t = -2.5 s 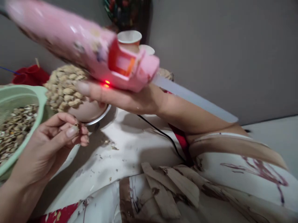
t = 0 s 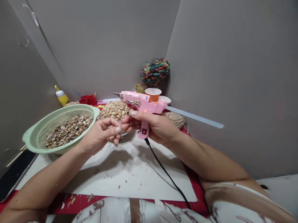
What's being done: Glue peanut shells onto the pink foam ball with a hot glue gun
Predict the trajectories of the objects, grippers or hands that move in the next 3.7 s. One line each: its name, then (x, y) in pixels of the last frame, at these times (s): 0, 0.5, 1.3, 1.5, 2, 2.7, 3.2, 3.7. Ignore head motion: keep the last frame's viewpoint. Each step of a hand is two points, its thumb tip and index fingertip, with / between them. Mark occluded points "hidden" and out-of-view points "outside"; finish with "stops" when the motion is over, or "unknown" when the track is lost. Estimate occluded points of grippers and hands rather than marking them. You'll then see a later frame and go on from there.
pink hot glue gun: (146, 102) (153, 95) (140, 107) (140, 108) (139, 108) (202, 70) (125, 122) (126, 119)
peanut shell: hidden hidden hidden (126, 117) (127, 118) (169, 89) hidden hidden
left hand: (123, 128)/(120, 129) (62, 100)/(62, 109) (73, 128)/(74, 121) (70, 134)/(72, 131) (73, 158)/(75, 148) (109, 148)/(112, 147) (122, 126)/(121, 129) (120, 129)/(120, 126)

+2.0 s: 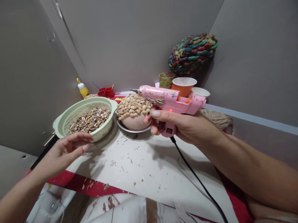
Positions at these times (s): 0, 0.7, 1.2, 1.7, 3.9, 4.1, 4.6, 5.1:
pink hot glue gun: (169, 101) hidden (146, 117) (148, 114) (195, 99) (181, 113) (166, 121) (163, 123)
peanut shell: (150, 112) (236, 69) hidden hidden (121, 102) (126, 104) (126, 105) (127, 106)
left hand: (91, 148)/(93, 138) (127, 144)/(129, 143) (143, 122)/(141, 124) (140, 124)/(140, 121) (123, 104)/(117, 98) (127, 106)/(123, 101) (126, 108)/(123, 104) (128, 109)/(124, 103)
right hand: (148, 111)/(143, 121) (223, 72)/(202, 82) (142, 134)/(151, 125) (142, 131)/(149, 123) (167, 108)/(174, 113) (162, 121)/(176, 121) (151, 130)/(167, 127) (150, 129)/(165, 127)

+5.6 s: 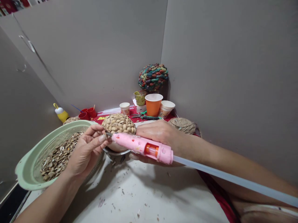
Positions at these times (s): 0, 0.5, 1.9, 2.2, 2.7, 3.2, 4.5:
left hand: (108, 135)/(103, 128) (108, 136)/(103, 128) (105, 134)/(100, 126) (105, 134)/(100, 125) (103, 133)/(98, 124) (103, 132)/(98, 124) (109, 135)/(102, 125)
right hand: (131, 154)/(141, 149) (133, 151)/(142, 149) (133, 149)/(143, 147) (133, 149)/(145, 147) (136, 148)/(147, 147) stops

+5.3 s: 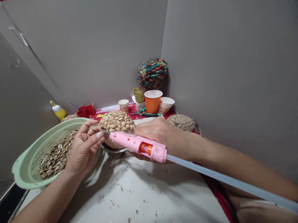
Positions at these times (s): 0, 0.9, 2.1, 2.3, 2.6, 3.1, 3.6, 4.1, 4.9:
pink hot glue gun: (136, 144) (136, 145) (142, 112) (138, 107) (135, 106) (133, 110) stops
peanut shell: (103, 130) (101, 129) (102, 131) (105, 132) (106, 136) (108, 135) (106, 133) (108, 133) (112, 132)
left hand: (103, 132)/(97, 122) (101, 131)/(95, 122) (102, 134)/(93, 124) (105, 136)/(94, 127) (108, 145)/(93, 133) (110, 143)/(103, 131) (105, 137)/(100, 131) unknown
right hand: (135, 146)/(147, 147) (137, 146)/(148, 146) (129, 120)/(137, 123) (127, 116)/(132, 118) (125, 117)/(131, 115) (123, 120)/(132, 118) stops

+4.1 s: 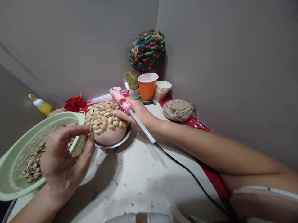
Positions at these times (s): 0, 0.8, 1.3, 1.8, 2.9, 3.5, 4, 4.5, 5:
peanut shell: (92, 131) (98, 129) stops

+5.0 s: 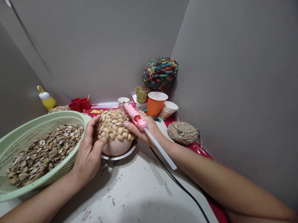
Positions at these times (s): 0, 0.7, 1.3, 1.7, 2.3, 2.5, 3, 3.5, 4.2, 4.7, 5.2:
pink hot glue gun: (135, 116) (134, 116) (135, 116) (134, 117) (135, 117) (134, 117) (135, 116) (135, 117) (135, 117) (136, 116) (143, 109)
left hand: (104, 135)/(101, 117) (106, 136)/(102, 117) (105, 136)/(101, 117) (105, 133)/(101, 117) (106, 133)/(102, 117) (106, 133)/(103, 117) (104, 136)/(101, 117) (106, 138)/(103, 118) (107, 137)/(104, 118) (102, 147)/(97, 123) (136, 216)/(144, 214)
right hand: (123, 123)/(132, 124) (123, 123)/(132, 125) (123, 123)/(132, 125) (123, 124)/(132, 125) (124, 124)/(132, 125) (124, 123)/(133, 125) (124, 123)/(132, 125) (125, 123)/(133, 126) (124, 124)/(133, 125) (124, 122)/(134, 125) (129, 113)/(136, 117)

